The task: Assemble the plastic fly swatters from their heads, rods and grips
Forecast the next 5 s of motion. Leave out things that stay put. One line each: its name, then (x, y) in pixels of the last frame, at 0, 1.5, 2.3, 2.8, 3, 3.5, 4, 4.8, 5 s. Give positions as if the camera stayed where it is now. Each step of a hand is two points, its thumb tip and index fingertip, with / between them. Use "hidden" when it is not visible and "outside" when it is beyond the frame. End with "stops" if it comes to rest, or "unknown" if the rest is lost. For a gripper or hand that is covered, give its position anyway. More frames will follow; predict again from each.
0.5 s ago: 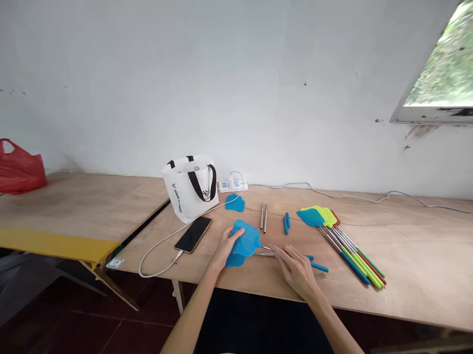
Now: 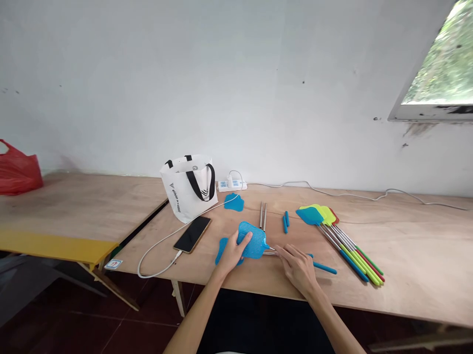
blue swatter head: (252, 241) (234, 241) (238, 237) stops
metal rod with blue grip: (290, 253) (275, 243) (281, 243) stops
left hand: (253, 233)/(247, 241) (229, 231)/(226, 233) (225, 232)/(229, 226) (226, 231)/(229, 228) (220, 233)/(229, 228) (224, 233)/(227, 228) stops
right hand: (281, 253)/(272, 249) (295, 244)/(288, 238) (313, 246)/(305, 239) stops

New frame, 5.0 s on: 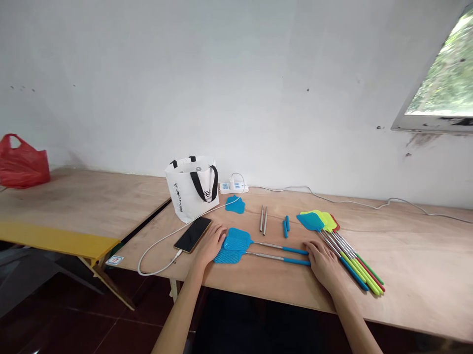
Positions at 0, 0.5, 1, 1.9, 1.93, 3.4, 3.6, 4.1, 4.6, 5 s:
blue swatter head: (237, 240) (237, 240) (237, 240) (236, 242) (236, 245) (228, 241) (209, 238) (204, 233) (232, 242) (218, 236)
metal rod with blue grip: (281, 248) (281, 248) (281, 248) (279, 251) (279, 251) (282, 256) (289, 247) (297, 245) (282, 254) (291, 246)
left hand: (224, 234)/(228, 230) (224, 234)/(228, 230) (225, 233)/(227, 229) (231, 231)/(231, 228) (231, 231)/(231, 228) (256, 248)/(258, 256) (241, 239)/(242, 249) (236, 235)/(241, 241) (264, 253)/(265, 258) (251, 242)/(252, 249)
right hand: (311, 251)/(303, 244) (311, 251)/(303, 245) (311, 251)/(304, 244) (292, 255)/(288, 251) (292, 255)/(288, 252) (283, 256)/(281, 261) (303, 250)/(300, 250) (321, 251)/(315, 249) (279, 258)/(278, 262) (297, 250)/(297, 255)

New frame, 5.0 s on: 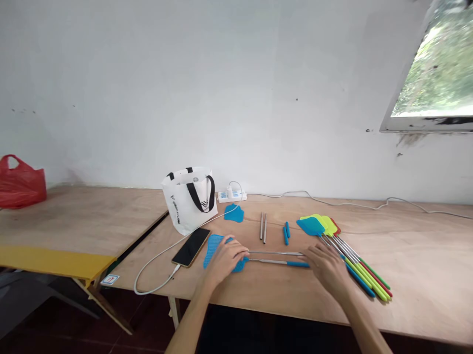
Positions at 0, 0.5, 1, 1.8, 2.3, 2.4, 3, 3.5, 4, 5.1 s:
blue swatter head: (217, 248) (199, 246) (229, 259) (217, 245) (214, 245) (214, 245) (231, 256) (235, 244) stops
metal rod with blue grip: (292, 254) (308, 252) (285, 264) (289, 255) (300, 253) (300, 254) (284, 264) (279, 253) (275, 253) (275, 253)
left hand: (251, 253)/(252, 259) (231, 247)/(233, 253) (265, 262)/(263, 272) (248, 252)/(248, 259) (240, 248)/(241, 255) (241, 248)/(242, 256) (264, 264)/(264, 269) (252, 250)/(256, 252) (248, 252)/(252, 252) (256, 257)/(258, 263)
right hand: (299, 258)/(299, 263) (345, 257)/(340, 252) (281, 265)/(282, 272) (296, 258)/(293, 258) (330, 258)/(324, 255) (329, 259)/(323, 257) (279, 265)/(275, 264) (294, 261)/(278, 251) (281, 264)/(276, 265) (290, 260)/(283, 256)

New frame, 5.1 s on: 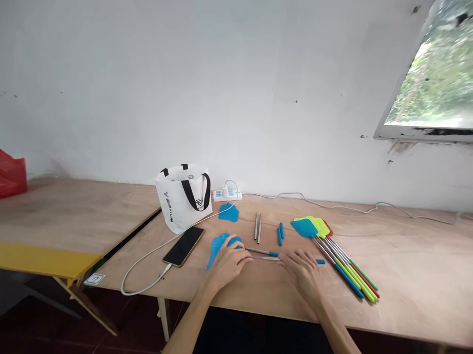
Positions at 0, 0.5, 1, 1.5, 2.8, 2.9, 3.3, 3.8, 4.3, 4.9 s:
blue fly swatter: (265, 259) (281, 253) (266, 266) (263, 266) (264, 266) (263, 266) (259, 270) (272, 252) (271, 258) (261, 270)
left hand: (250, 256)/(252, 263) (234, 248)/(235, 255) (257, 263)/(256, 274) (258, 264)/(258, 272) (260, 266)/(258, 274) (261, 268)/(258, 275) (259, 271)/(252, 277) (222, 248)/(220, 255) (231, 250)/(229, 259) (260, 269)/(255, 277)
right hand: (284, 259)/(277, 256) (332, 258)/(325, 255) (276, 265)/(276, 270) (269, 266)/(270, 271) (274, 265)/(272, 272) (271, 267)/(274, 277) (265, 271)/(264, 277) (326, 258)/(320, 258) (315, 259)/(310, 265) (266, 270)/(266, 276)

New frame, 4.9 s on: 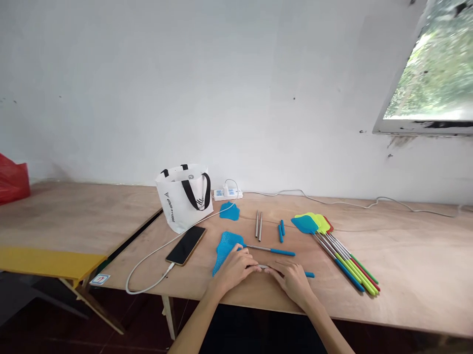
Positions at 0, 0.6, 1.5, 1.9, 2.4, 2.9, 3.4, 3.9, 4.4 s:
blue fly swatter: (263, 267) (258, 256) stops
left hand: (262, 267)/(257, 274) (249, 252)/(249, 255) (263, 266)/(262, 275) stops
right hand: (267, 267)/(268, 273) (277, 261)/(272, 257) (270, 266)/(270, 272) (270, 267)/(270, 273) (271, 266)/(269, 270) (271, 266)/(270, 271) (270, 266)/(269, 270) (274, 263)/(270, 260) (275, 262)/(270, 261)

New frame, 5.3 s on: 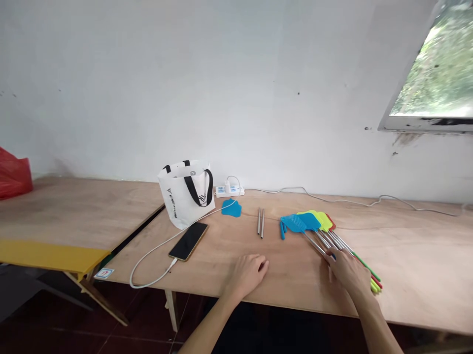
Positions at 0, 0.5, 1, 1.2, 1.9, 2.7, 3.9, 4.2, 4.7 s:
pair of metal rods: (261, 222) (261, 222) (261, 222) (261, 222) (261, 222) (261, 222) (261, 222) (256, 221) (252, 250)
pair of blue grips: (282, 229) (282, 229) (282, 229) (282, 229) (282, 229) (282, 229) (270, 221) (267, 219) hidden
right hand: (330, 254)/(326, 257) (331, 253)/(326, 252) (341, 257)/(331, 249) (339, 255)/(331, 250) (325, 250)/(329, 254) (300, 253)/(296, 246) (264, 223)/(264, 217) (255, 228)/(251, 216) (260, 254)/(249, 243)

